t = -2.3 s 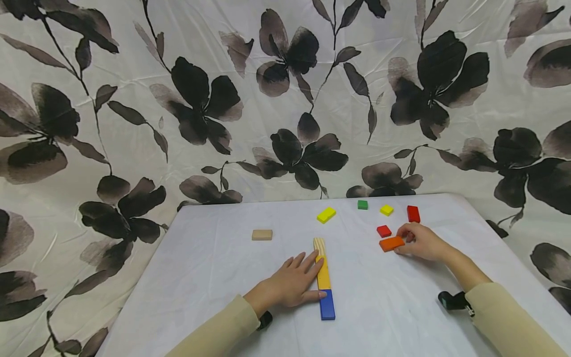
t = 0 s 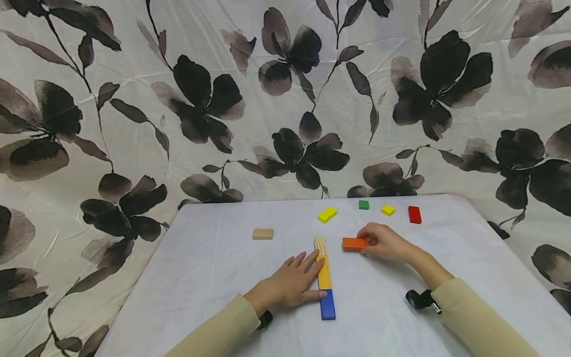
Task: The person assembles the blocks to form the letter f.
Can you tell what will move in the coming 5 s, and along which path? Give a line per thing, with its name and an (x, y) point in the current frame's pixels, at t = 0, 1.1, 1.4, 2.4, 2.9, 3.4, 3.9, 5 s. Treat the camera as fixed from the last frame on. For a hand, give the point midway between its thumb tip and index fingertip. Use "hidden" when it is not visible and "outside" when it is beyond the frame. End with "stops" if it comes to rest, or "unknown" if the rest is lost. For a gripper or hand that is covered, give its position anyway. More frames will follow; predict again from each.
orange rectangular block: (354, 244) (337, 241) stops
right hand: (349, 244) (332, 241) stops

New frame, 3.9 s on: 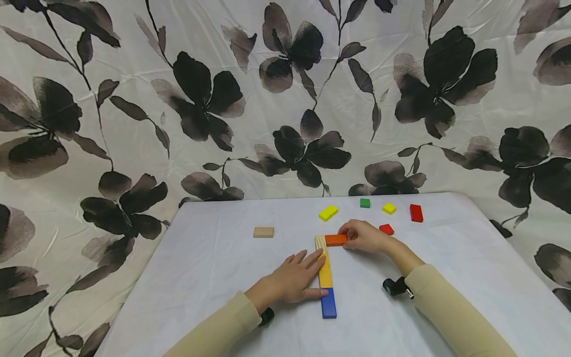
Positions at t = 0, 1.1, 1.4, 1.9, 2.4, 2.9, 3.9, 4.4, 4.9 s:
left hand: (319, 273) (297, 255) (282, 248) (262, 235) (257, 233) (257, 231) (255, 234) (256, 236) (264, 239)

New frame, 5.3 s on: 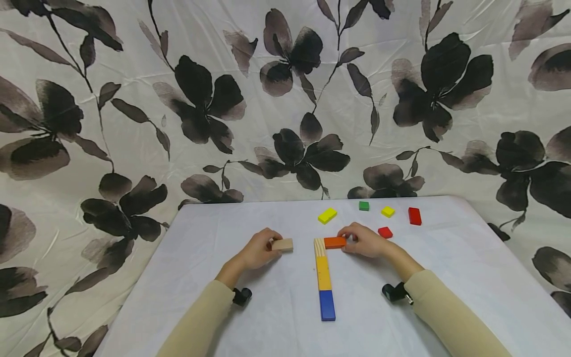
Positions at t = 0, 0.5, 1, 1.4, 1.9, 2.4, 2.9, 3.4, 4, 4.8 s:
plain tan wooden block: (282, 244) (290, 245) (297, 245) (300, 245) (303, 245) stops
left hand: (274, 244) (282, 245) (289, 245) (292, 244) (294, 244) stops

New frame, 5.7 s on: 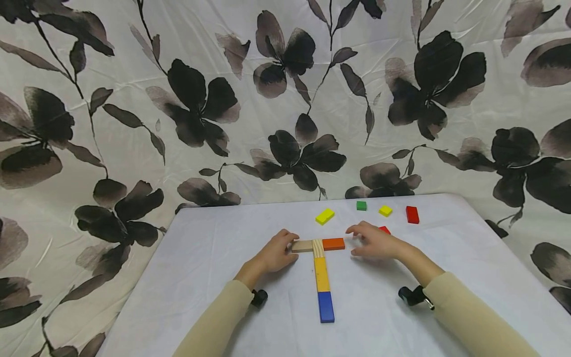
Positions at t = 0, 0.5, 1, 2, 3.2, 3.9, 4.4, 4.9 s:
left hand: (292, 245) (290, 247) (298, 256) (317, 279) unknown
right hand: (339, 242) (365, 235) (387, 226) (403, 217) (404, 211) (404, 215) (401, 218) (399, 218)

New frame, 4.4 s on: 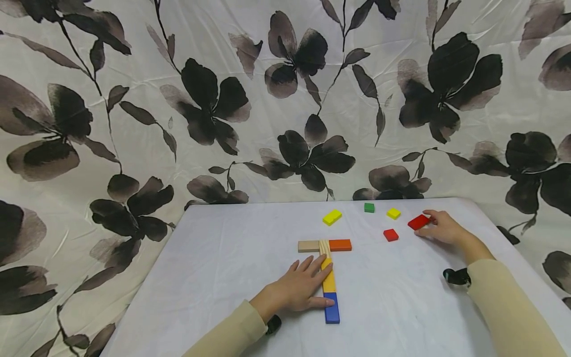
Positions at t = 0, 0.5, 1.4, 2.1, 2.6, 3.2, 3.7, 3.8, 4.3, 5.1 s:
long red rectangular block: (418, 222) (418, 222) (417, 223) (393, 220) (375, 219) (358, 222) (347, 224) (344, 225) (333, 225) (327, 227)
right hand: (409, 221) (408, 221) (404, 222) (383, 220) (366, 219) (349, 221) (337, 224) (334, 224) (323, 225) (318, 226)

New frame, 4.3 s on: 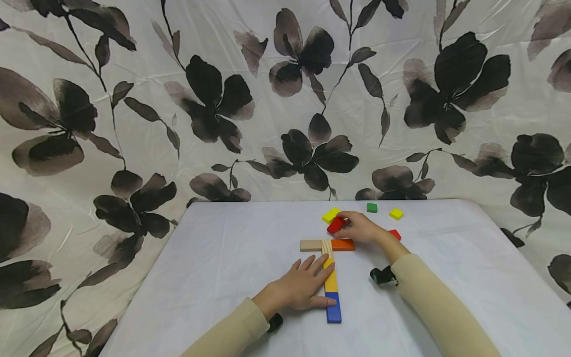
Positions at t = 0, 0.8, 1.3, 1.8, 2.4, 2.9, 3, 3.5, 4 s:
long red rectangular block: (336, 225) (330, 227) (328, 228) stops

